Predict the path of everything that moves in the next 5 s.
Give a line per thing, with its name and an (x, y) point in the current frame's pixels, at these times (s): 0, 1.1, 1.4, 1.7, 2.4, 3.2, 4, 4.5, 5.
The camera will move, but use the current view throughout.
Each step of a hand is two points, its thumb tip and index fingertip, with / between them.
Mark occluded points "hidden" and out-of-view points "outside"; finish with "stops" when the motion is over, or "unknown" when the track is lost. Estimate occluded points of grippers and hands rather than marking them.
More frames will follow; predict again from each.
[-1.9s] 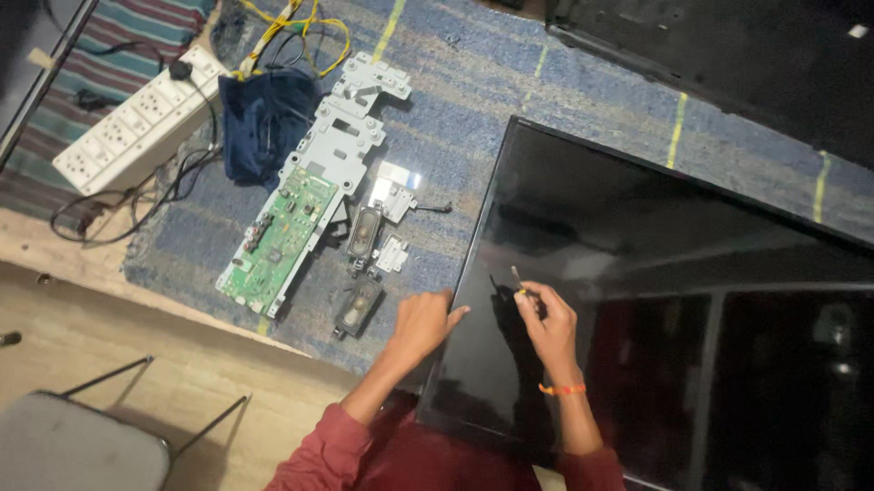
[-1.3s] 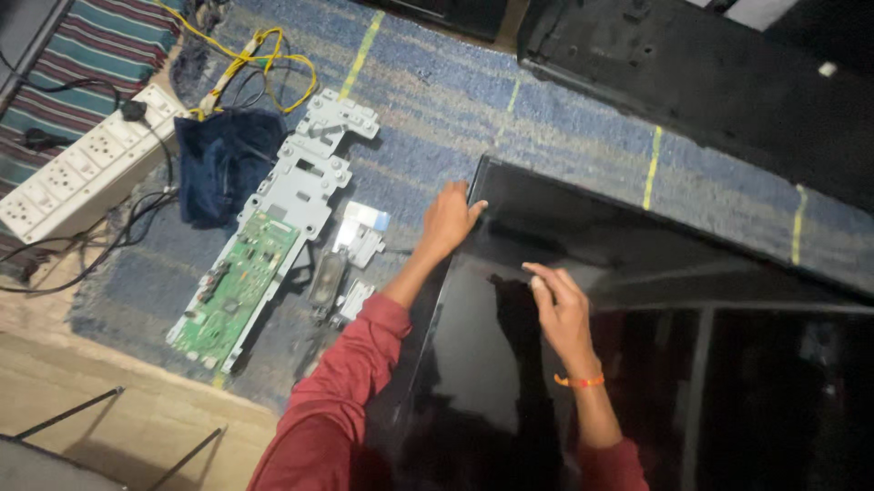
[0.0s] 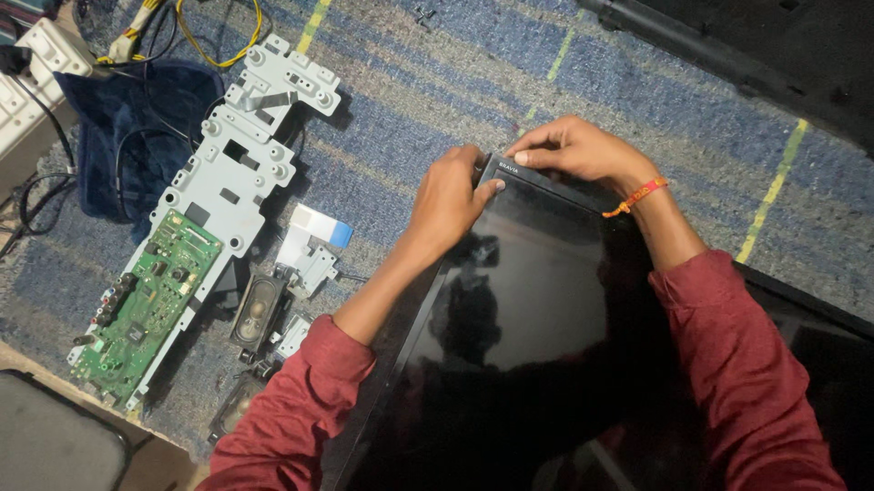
small yellow-handled screwdriver: hidden (512, 142) (517, 128) (511, 120) hidden hidden hidden hidden hidden
black TV bezel frame: (601, 375) (607, 374) (616, 377) (640, 377) (701, 351) (724, 360) (750, 379) (749, 384) (762, 390)
left hand: (499, 185)/(481, 165) (504, 199)/(469, 185) (505, 204)/(466, 202) (518, 196)/(485, 204) (538, 171)/(525, 172) (552, 156)/(539, 163) (561, 155)/(551, 162) (554, 152)/(547, 154) (566, 142)/(556, 151)
right hand: (519, 159)/(507, 160) (518, 142)/(518, 133) (521, 126)/(521, 119) (520, 126)/(519, 115) (505, 108)/(517, 124) (489, 111)/(500, 124) (499, 115)/(514, 109) (484, 116)/(494, 107) (501, 99)/(516, 87)

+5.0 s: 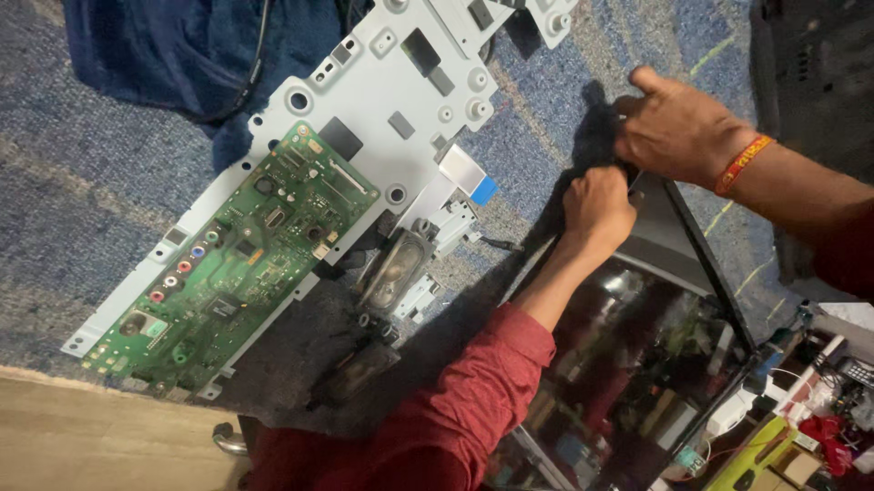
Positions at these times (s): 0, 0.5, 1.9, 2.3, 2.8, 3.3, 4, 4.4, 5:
small yellow-handled screwdriver: hidden hidden hidden (675, 69) (661, 137) (646, 154) (626, 177) stops
black TV bezel frame: (628, 355) (626, 353) (623, 356) (616, 359) (610, 369) (594, 373) (599, 328) (608, 333) (599, 336)
left hand: (640, 195)/(620, 191) (623, 200)/(624, 195) (633, 201)/(619, 192) (622, 203)/(618, 195) (619, 205)/(592, 192) (588, 201)/(549, 191) (601, 208)/(568, 193) (607, 215)/(577, 202) (600, 215)/(568, 207)
right hand: (646, 148)/(667, 149) (633, 153)/(644, 148) (625, 154)/(646, 156) (633, 173)/(653, 161) (674, 156)/(681, 144) (630, 201)/(627, 179) (622, 188)/(637, 177) (622, 187)/(631, 181) (607, 181)/(613, 176)

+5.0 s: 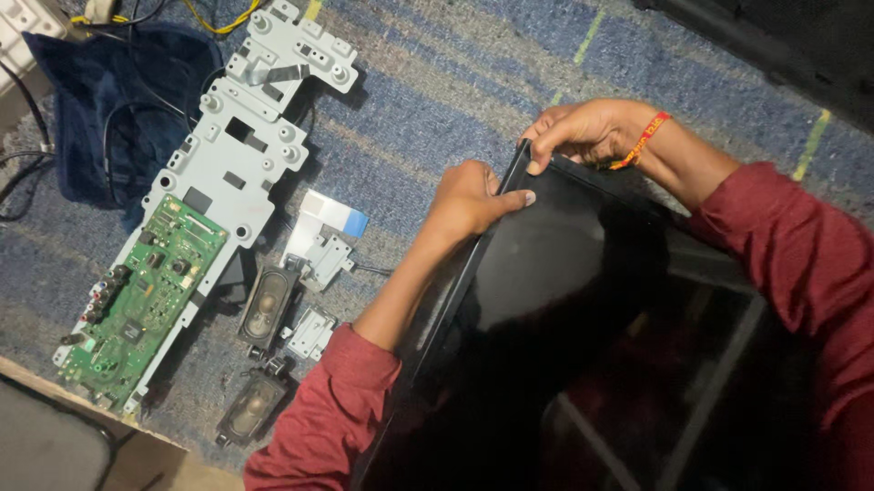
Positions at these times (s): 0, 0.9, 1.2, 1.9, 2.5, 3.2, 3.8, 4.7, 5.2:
black TV bezel frame: (615, 361) outside (683, 464) outside outside outside outside outside outside
left hand: (527, 204)/(483, 208) (400, 422)/(380, 391) (389, 463)/(371, 456) outside outside outside outside/(380, 469) outside outside
right hand: (535, 167)/(538, 159) outside outside outside outside outside outside outside outside

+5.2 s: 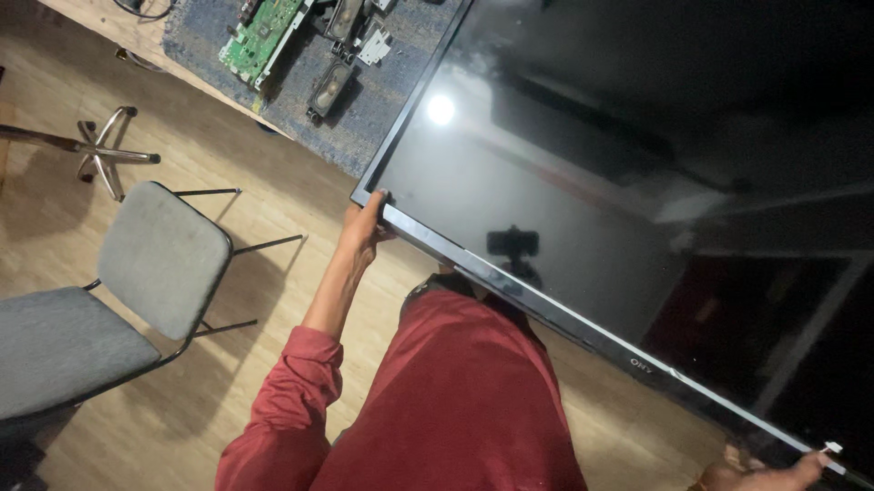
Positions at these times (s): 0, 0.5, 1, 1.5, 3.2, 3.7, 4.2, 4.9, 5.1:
black TV bezel frame: (676, 184) (666, 177) (738, 162) (770, 91) outside outside outside outside outside
left hand: (385, 190)/(387, 194) (374, 179)/(371, 176) (323, 161)/(337, 165) (241, 107)/(269, 118) outside outside (418, 121)/(430, 129) (461, 205)/(472, 208) (507, 226)/(506, 231)
right hand: (820, 457)/(816, 460) (750, 431)/(819, 443) (851, 455)/outside outside outside unknown

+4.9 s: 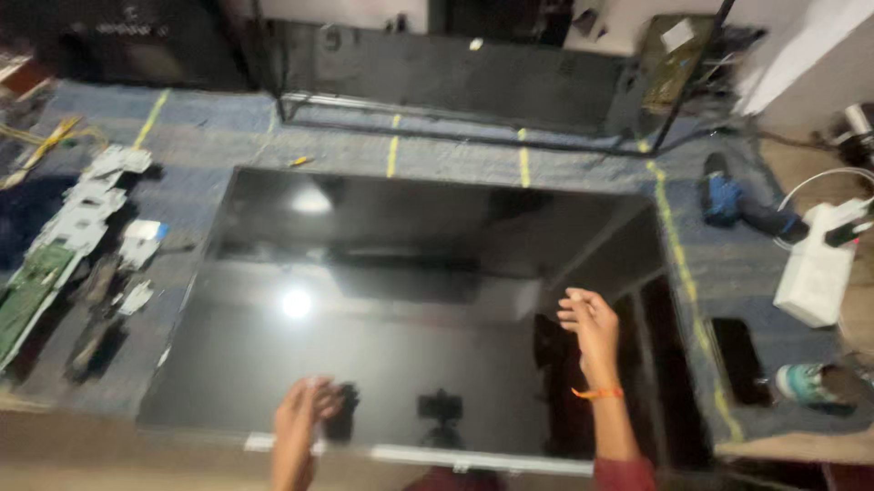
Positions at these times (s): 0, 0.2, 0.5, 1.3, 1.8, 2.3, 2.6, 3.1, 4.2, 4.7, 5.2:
blue and black cordless drill: (737, 202) (737, 202) (737, 202) (737, 202) (737, 202) (737, 202) (737, 202) (737, 202) hidden (351, 399) (310, 407)
left hand: (314, 383)/(329, 382) (358, 390)/(361, 394) (390, 437)/(382, 416) (432, 455)/(409, 419) (434, 450)/(422, 449) (445, 447)/(429, 437) (452, 443)/(443, 430) (515, 406)/(506, 397) (457, 402)/(450, 399) (257, 459)/(269, 443) (248, 449)/(259, 437)
right hand: (575, 292)/(569, 289) (532, 377)/(530, 369) (479, 442)/(479, 422) outside outside outside/(510, 476) (525, 464)/(521, 451) (737, 215)/(745, 201) unknown

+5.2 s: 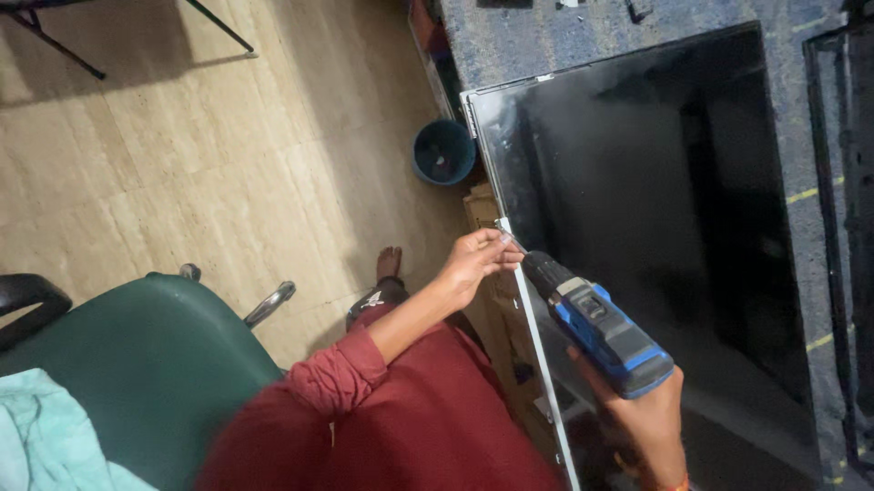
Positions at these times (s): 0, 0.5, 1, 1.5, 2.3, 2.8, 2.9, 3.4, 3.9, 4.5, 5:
blue and black cordless drill: (604, 331) (610, 331) (611, 278) (609, 237) (626, 268) (707, 442) outside outside outside outside outside
left hand: (503, 234)/(509, 239) (499, 233)/(504, 239) (489, 226)/(494, 218) (495, 219)/(504, 215) (489, 212)/(492, 209) (526, 259)/(545, 265) (535, 278)/(551, 286) (541, 469)/(547, 469) outside outside outside
right hand: (575, 355)/(588, 336) (582, 359)/(596, 339) (638, 311)/(617, 235) (633, 283)/(648, 259) (633, 314)/(650, 292) (639, 454)/(657, 413) outside/(659, 456) outside outside outside outside

